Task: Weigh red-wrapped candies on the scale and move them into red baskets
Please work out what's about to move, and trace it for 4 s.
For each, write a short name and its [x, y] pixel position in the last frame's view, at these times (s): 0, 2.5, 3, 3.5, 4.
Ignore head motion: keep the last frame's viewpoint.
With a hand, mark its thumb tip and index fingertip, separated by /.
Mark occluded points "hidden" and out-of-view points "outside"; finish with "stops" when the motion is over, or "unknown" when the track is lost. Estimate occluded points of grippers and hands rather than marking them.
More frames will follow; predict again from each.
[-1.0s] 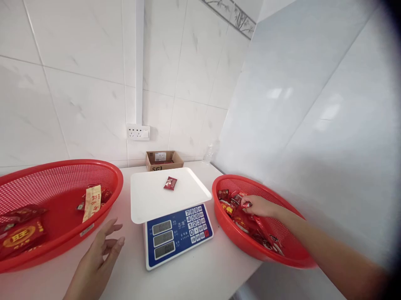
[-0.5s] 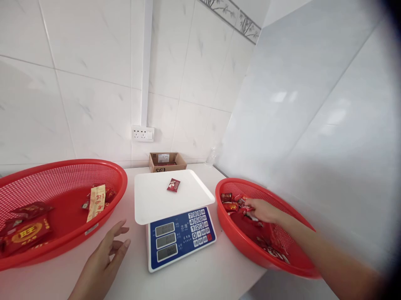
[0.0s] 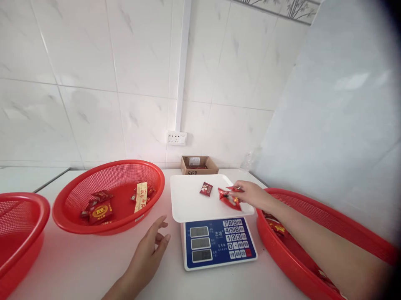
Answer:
bright red-orange candy packet: [230, 200] [220, 199] stops
small red wrapped candy: [236, 189] [201, 208] stops
dark red candy packet with white lettering: hidden hidden [284, 217] [248, 191] [199, 199]
small red candy: hidden hidden hidden [269, 193] [226, 183]
left hand: [167, 233]/[166, 218] [167, 232]/[164, 223] [169, 235]/[166, 223] [170, 237]/[172, 225] [171, 239]/[174, 226]
right hand: [231, 192]/[235, 193] [298, 236]/[288, 224] [293, 223]/[299, 226] [258, 195]/[260, 200] [221, 184]/[220, 189]

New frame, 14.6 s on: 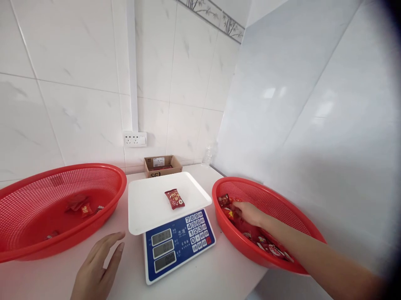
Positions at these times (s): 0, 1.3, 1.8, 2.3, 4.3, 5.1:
second dark red snack packet: hidden hidden hidden [233, 184] [183, 195] [183, 195]
right hand: [232, 206]/[232, 212] [243, 204]/[238, 203] unknown

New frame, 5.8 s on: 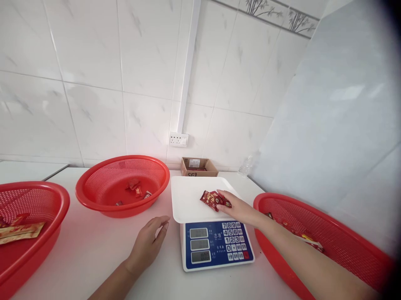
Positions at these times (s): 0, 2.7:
dark red snack packet with yellow lettering: [210, 200] [199, 196]
second dark red snack packet: [221, 199] [210, 195]
narrow red wrapped candy: [227, 204] [217, 203]

